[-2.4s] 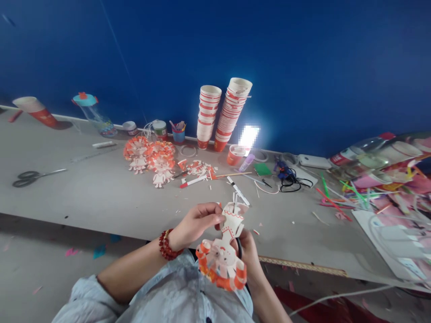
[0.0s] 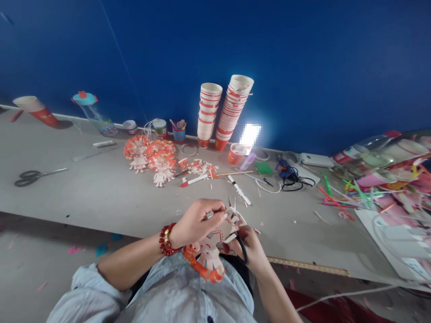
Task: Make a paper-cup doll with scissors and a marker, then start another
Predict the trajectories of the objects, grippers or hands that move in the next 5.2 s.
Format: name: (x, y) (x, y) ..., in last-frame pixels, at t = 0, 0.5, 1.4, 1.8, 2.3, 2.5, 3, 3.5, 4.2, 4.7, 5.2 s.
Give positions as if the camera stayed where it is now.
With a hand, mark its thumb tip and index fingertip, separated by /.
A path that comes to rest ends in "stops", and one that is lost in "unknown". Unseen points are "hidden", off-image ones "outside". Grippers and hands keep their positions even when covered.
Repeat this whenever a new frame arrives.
orange-haired paper-cup doll: (211, 248) (210, 246) (202, 241) (202, 234) (198, 221) (197, 216) (194, 206) stops
black-handled scissors: (239, 236) (239, 236) (239, 233) (237, 230) (237, 227) stops
right hand: (221, 238)/(228, 250) (222, 238)/(230, 247) (225, 240)/(236, 244) (224, 235)/(238, 242) (227, 222)/(230, 239) (223, 219)/(226, 234) (223, 227)/(225, 242) (223, 230)/(226, 242) stops

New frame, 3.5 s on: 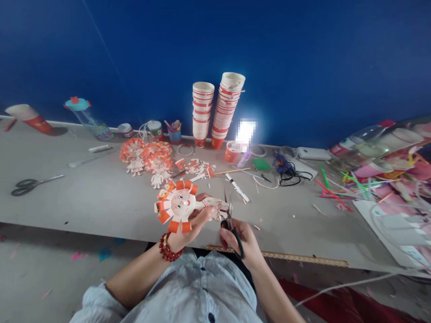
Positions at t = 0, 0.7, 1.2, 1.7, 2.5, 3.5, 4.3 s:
orange-haired paper-cup doll: (192, 206) (193, 204) (193, 203) (193, 203) hidden (213, 179) (224, 178)
right hand: (220, 228)/(224, 240) (220, 226)/(225, 240) (220, 228)/(225, 240) (221, 228)/(226, 242) (222, 227)/(228, 243) (217, 236)/(233, 247) (215, 237)/(230, 250)

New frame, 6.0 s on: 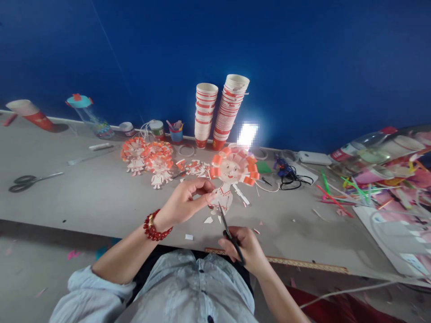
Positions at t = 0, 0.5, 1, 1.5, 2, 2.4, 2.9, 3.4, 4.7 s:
orange-haired paper-cup doll: (228, 181) (224, 183) (226, 185) (228, 187) (225, 186) (222, 184) (221, 183) (221, 183) (203, 194)
left hand: (216, 194)/(212, 198) (215, 200)/(212, 204) (217, 206)/(216, 206) (218, 205)/(214, 208) (217, 203)/(215, 206) (216, 203)/(212, 207) (215, 202)/(212, 206) (215, 202)/(212, 206) (212, 206)/(212, 203)
right hand: (215, 243)/(230, 251) (226, 246)/(231, 258) (235, 250)/(228, 258) (228, 250)/(223, 250) (225, 243)/(226, 248) (227, 242)/(223, 248) (226, 241)/(223, 248) (223, 238)/(224, 248) (229, 243)/(225, 247)

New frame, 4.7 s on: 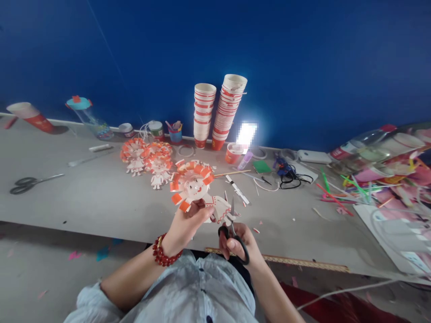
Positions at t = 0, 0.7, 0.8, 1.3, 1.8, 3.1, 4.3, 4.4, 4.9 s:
orange-haired paper-cup doll: (202, 194) (200, 198) (199, 198) (197, 205) (198, 208) (200, 191) (218, 185) stops
left hand: (211, 205)/(211, 203) (212, 209)/(212, 206) (211, 209)/(211, 207) (213, 211)/(211, 208) (216, 212)/(214, 213) (207, 205)/(203, 209) (214, 208)/(214, 201) (214, 209)/(214, 200) (215, 209)/(213, 194)
right hand: (227, 243)/(224, 247) (225, 240)/(226, 249) (224, 239)/(227, 248) (224, 232)/(224, 242) (224, 231)/(223, 242) (222, 237)/(228, 249) (221, 244)/(225, 250) stops

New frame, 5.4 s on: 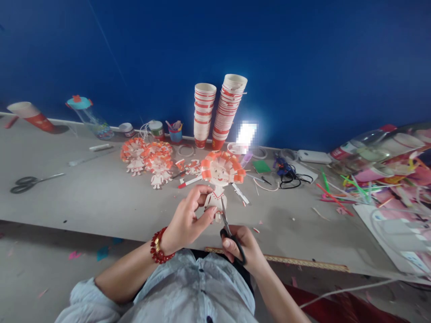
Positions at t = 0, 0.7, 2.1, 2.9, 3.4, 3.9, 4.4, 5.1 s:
orange-haired paper-cup doll: (220, 184) (218, 185) (218, 188) (218, 189) (218, 190) (216, 192) (214, 197) (213, 198)
black-handled scissors: (228, 232) (228, 232) (226, 231) (226, 230) (226, 230) (228, 231) (233, 240) (234, 240)
left hand: (216, 208)/(213, 194) (216, 210)/(212, 196) (218, 212)/(213, 197) (219, 213)/(214, 199) (219, 214)/(215, 200) (217, 207)/(216, 206) (218, 208)/(216, 209) (216, 207)/(216, 212)
right hand: (222, 241)/(226, 250) (221, 241)/(224, 248) (220, 238)/(219, 243) (219, 235)/(222, 241) (217, 235)/(220, 240) (218, 235)/(224, 241) (219, 247)/(219, 236) (213, 242)/(225, 242)

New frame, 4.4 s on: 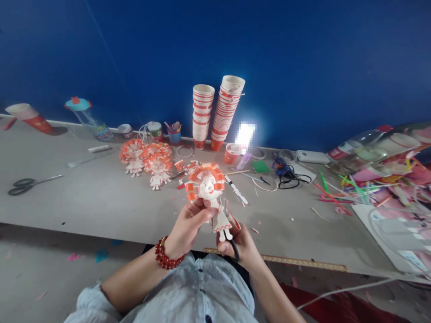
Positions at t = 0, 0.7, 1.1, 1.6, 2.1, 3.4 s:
orange-haired paper-cup doll: (212, 198) (212, 199) (211, 199) (211, 199) (214, 206) (217, 225)
left hand: (216, 208)/(214, 210) (215, 208)/(215, 213) (216, 208)/(215, 212) (216, 207)/(213, 212) (206, 211)/(210, 200) (221, 214)/(221, 218)
right hand: (217, 248)/(218, 236) (212, 243)/(223, 243) (213, 240)/(225, 242) (212, 239)/(227, 243) (217, 241)/(223, 242) (216, 240)/(227, 244)

